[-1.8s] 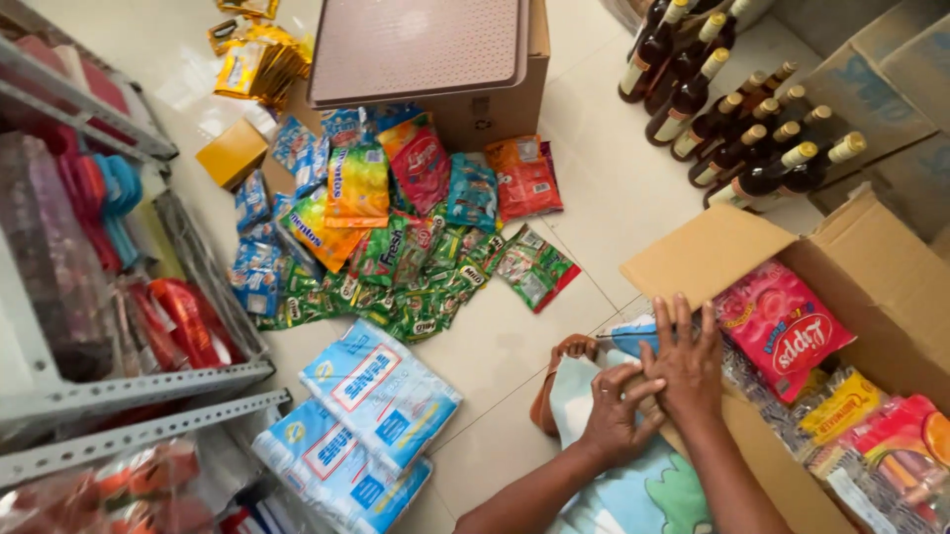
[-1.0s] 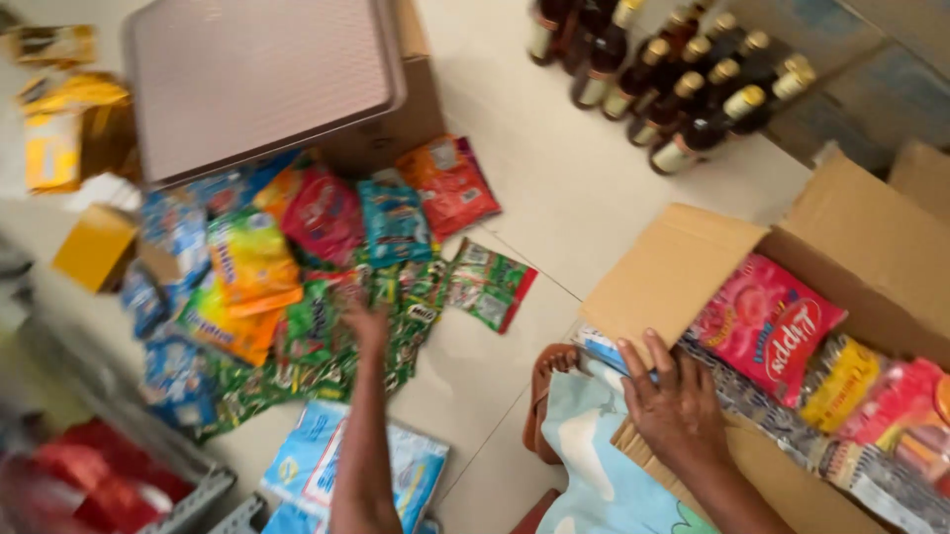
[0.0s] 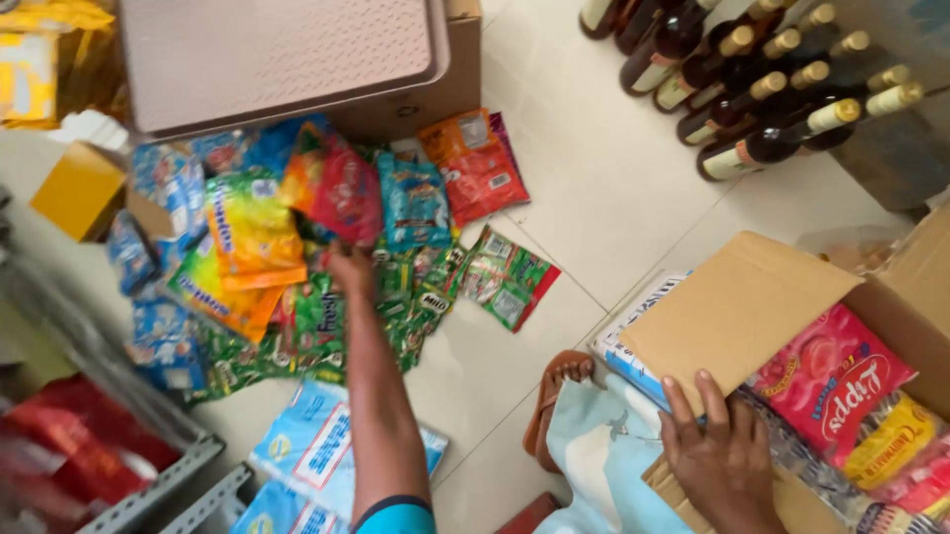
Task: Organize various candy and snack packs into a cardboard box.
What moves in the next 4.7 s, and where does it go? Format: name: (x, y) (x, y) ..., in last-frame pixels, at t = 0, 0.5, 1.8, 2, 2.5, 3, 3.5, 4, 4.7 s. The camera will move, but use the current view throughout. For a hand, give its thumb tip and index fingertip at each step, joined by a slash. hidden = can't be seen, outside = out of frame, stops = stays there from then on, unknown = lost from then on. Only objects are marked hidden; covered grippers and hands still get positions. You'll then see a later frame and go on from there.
pink Lipps candy bag: (341, 190) (354, 181) (459, 306) (515, 423) (490, 464) outside outside outside outside
orange and green Mentos fruit mix bag: (301, 175) (313, 153) (411, 281) (444, 384) (432, 435) outside outside outside outside
left hand: (359, 244)/(355, 240) (373, 257)/(359, 245) (438, 335)/(405, 302) (488, 454)/(452, 409) (468, 485)/(446, 456) outside outside outside outside
right hand: (665, 413)/(671, 380) (673, 418)/(684, 381) (671, 425)/(670, 391) (660, 427)/(668, 391) outside/(705, 522) outside outside outside outside

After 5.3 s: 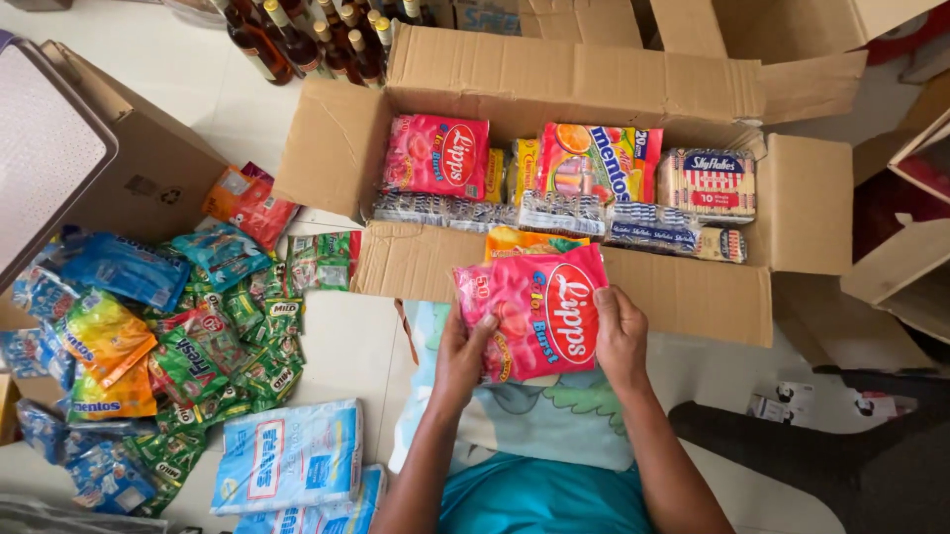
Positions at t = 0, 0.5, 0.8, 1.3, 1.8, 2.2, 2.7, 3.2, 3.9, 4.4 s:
pink Lipps candy bag: (536, 314) (527, 321) (517, 319) (506, 261) (434, 153) (431, 154) (440, 157) stops
orange and green Mentos fruit mix bag: (531, 245) (531, 245) (531, 245) (531, 245) (531, 245) (531, 245) (531, 245) (520, 304) (572, 309) (602, 344)
left hand: (491, 318)/(485, 292) (454, 301)/(455, 282) (424, 290)/(440, 281) (459, 295)/(448, 256) (393, 180)/(358, 146) (462, 177)/(445, 134) (471, 205)/(462, 184) (497, 304)/(476, 276) (538, 325)/(529, 297) (542, 328)/(552, 320)
right hand: (604, 292)/(594, 309) (588, 284)/(575, 288) (570, 294)/(561, 288) (557, 250)/(554, 234) (474, 182)/(482, 161) (476, 200)/(476, 182) (612, 283)/(607, 272) (569, 312)/(580, 276) (640, 345)/(642, 326) (703, 339)/(688, 349)

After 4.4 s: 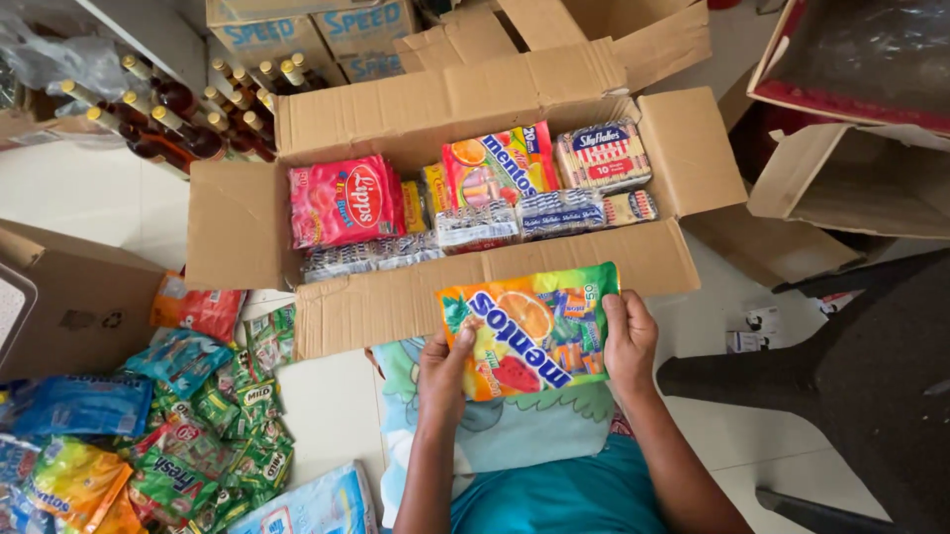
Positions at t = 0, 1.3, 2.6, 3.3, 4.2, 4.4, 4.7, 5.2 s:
orange and green Mentos fruit mix bag: (531, 331) (547, 360) (504, 153) (502, 183) (507, 193) (505, 195) (482, 202) (444, 210)
pink and yellow Mentos mini rolls pack: (500, 166) (500, 166) (500, 166) hidden hidden hidden (526, 163) (479, 169)
left hand: (468, 332)/(477, 322) (432, 369)/(484, 345) (449, 185)/(430, 168) (460, 215)/(445, 194) (413, 199)/(418, 190) (344, 243)/(336, 234) (356, 239)/(350, 229) (373, 227)/(367, 221)
right hand: (611, 297)/(604, 311) (590, 320)/(579, 306) (543, 157)/(544, 146) (539, 186)/(551, 158) (523, 193)/(544, 159) (523, 197)/(539, 172) (496, 203)/(523, 170) (455, 211)/(483, 174)

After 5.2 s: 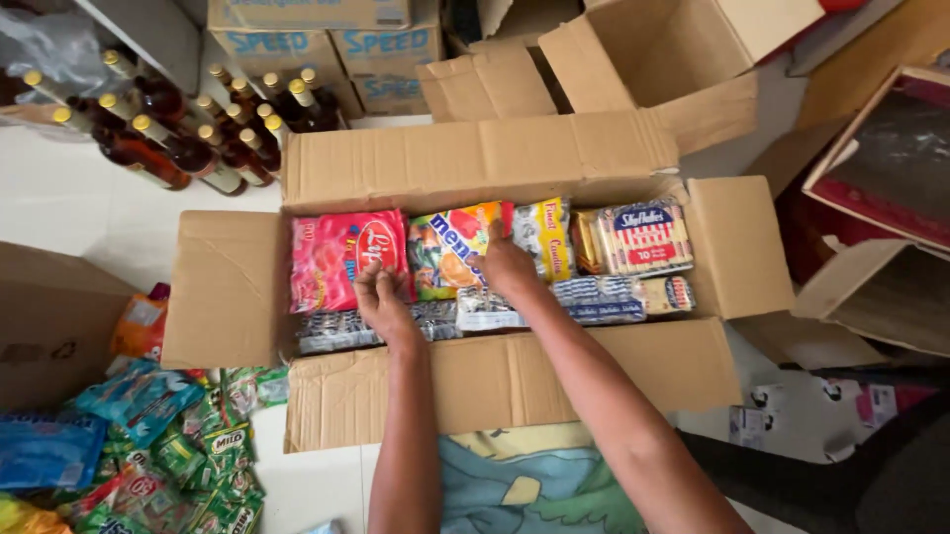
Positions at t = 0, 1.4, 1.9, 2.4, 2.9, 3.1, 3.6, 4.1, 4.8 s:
orange and green Mentos fruit mix bag: (457, 249) (447, 242) (471, 233) (528, 219) (466, 250) (461, 247) (453, 245) (460, 249) (456, 239)
pink and yellow Mentos mini rolls pack: (505, 218) hidden hidden hidden hidden hidden (488, 209) hidden hidden
left hand: (382, 273)/(377, 266) (414, 263)/(418, 251) (363, 279)/(363, 269) (363, 279)/(365, 270) (375, 274)/(376, 262) (391, 268)/(395, 259) (440, 260)/(438, 251) (446, 266)/(440, 252) (477, 282)/(462, 253)
right hand: (473, 259)/(506, 220) (443, 253)/(488, 216) (483, 244)/(499, 202) (551, 230)/(559, 182) (470, 252)/(497, 223) (478, 243)/(528, 197) (479, 253)/(484, 247) (493, 248)/(500, 246) (477, 248)/(482, 206)

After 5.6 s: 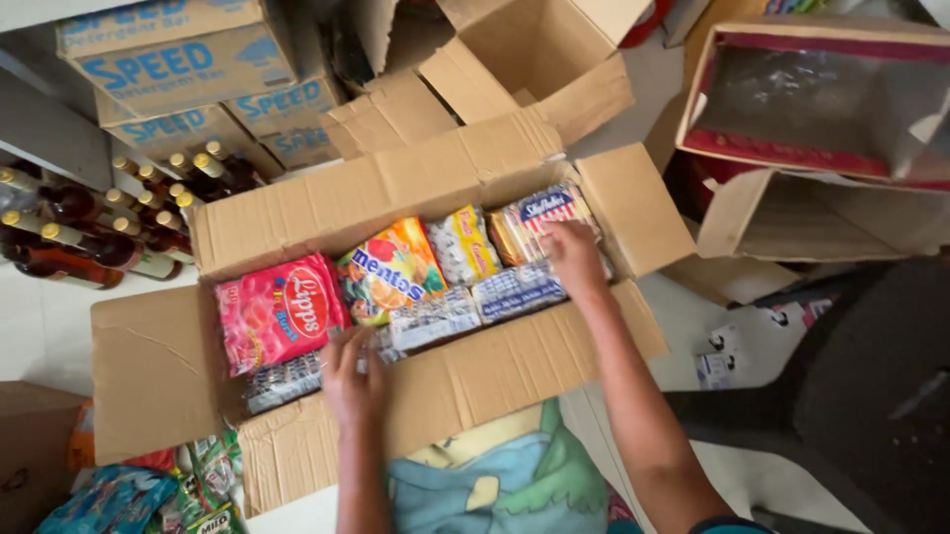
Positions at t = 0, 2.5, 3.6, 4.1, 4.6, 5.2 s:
left hand: (370, 343)/(367, 330) (369, 455)/(367, 446) (318, 508)/(301, 507) (312, 478)/(310, 475) (285, 460)/(294, 463) (297, 444)/(306, 445)
right hand: (546, 243)/(543, 228) (483, 269)/(490, 260) (253, 449)/(211, 417) (256, 437)/(220, 407) (259, 433)/(218, 405) (253, 444)/(216, 415)

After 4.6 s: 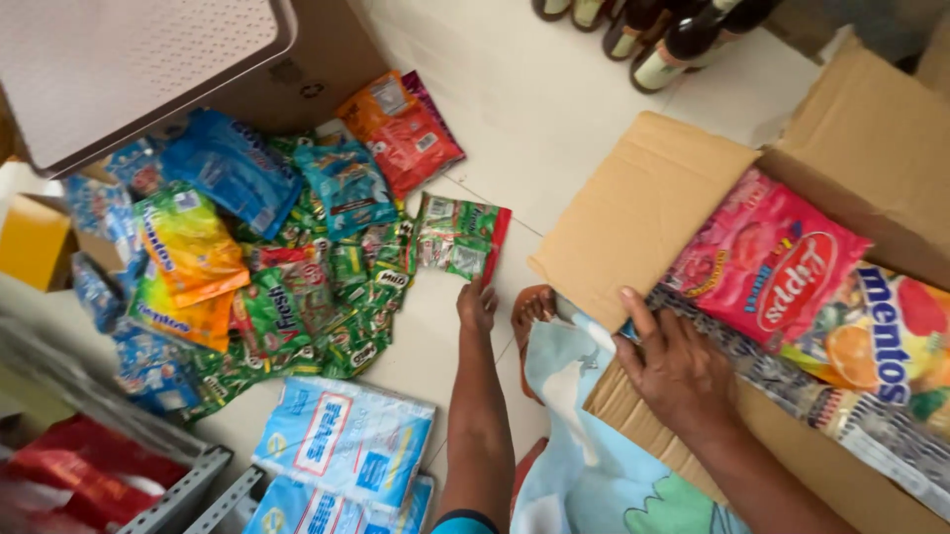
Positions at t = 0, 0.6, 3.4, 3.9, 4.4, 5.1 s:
green V-Fresh candy bag with red edge: (462, 237) (453, 238) outside outside outside outside
left hand: (476, 276)/(473, 278) (491, 270)/(494, 278) unknown
right hand: (619, 342)/(629, 289) (607, 348)/(617, 295) outside unknown

